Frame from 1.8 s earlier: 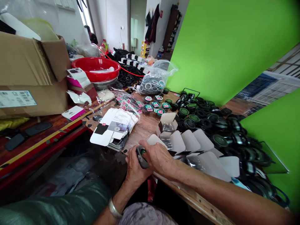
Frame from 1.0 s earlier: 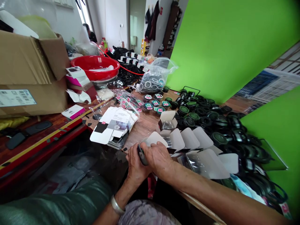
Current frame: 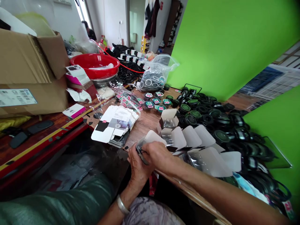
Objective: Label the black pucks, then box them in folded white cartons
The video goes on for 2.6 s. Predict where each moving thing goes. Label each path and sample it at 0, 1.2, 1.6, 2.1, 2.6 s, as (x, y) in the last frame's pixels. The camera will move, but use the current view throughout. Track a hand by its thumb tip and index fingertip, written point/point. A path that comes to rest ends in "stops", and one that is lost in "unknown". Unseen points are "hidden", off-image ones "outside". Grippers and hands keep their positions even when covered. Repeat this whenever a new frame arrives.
folded white carton: (146, 148) (145, 148) (143, 146) (141, 145) (153, 132)
wrapped black puck with label: (142, 150) (141, 149) (139, 147) (139, 147) (152, 134)
left hand: (149, 156)/(137, 143) (147, 157)/(136, 144) (145, 155)/(134, 143) (141, 157)/(133, 145) (155, 142)/(147, 127)
right hand: (146, 154)/(146, 157) (143, 158)/(143, 161) (143, 165)/(140, 163) (139, 165)/(138, 162) (169, 190)/(163, 185)

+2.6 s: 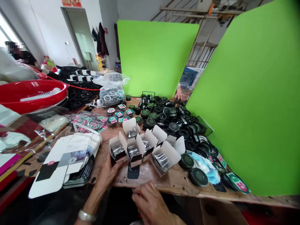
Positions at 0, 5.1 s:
right hand: (140, 203)/(134, 202) (141, 130)/(143, 131)

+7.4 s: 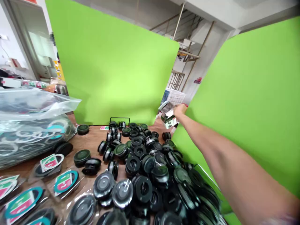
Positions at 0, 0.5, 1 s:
folded white carton: (167, 110) (164, 120) hidden

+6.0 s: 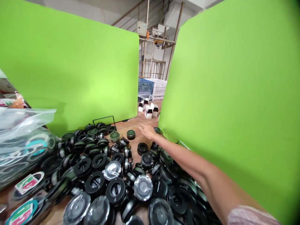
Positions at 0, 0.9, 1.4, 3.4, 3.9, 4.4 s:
heap of black pucks: (124, 175) (135, 189) (113, 214) (104, 204) (102, 194) (101, 205)
right hand: (136, 128)/(136, 129) (159, 155)/(159, 156) (109, 179)/(116, 172) (143, 142)/(143, 142) (135, 137)/(136, 138) (129, 154)/(129, 146)

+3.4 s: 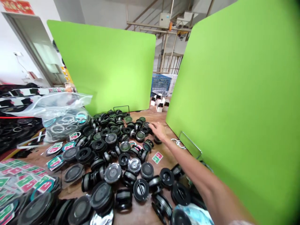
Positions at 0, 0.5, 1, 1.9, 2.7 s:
heap of black pucks: (120, 156) (118, 154) (118, 158) (101, 174) (106, 166)
right hand: (150, 125)/(151, 126) (144, 122)/(146, 123) (139, 130)/(139, 127) outside/(139, 218) (146, 192)/(142, 174)

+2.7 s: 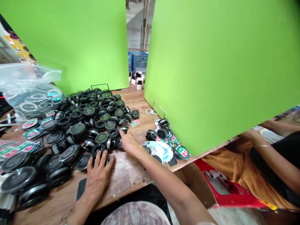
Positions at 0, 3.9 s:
heap of black pucks: (87, 128) (99, 128)

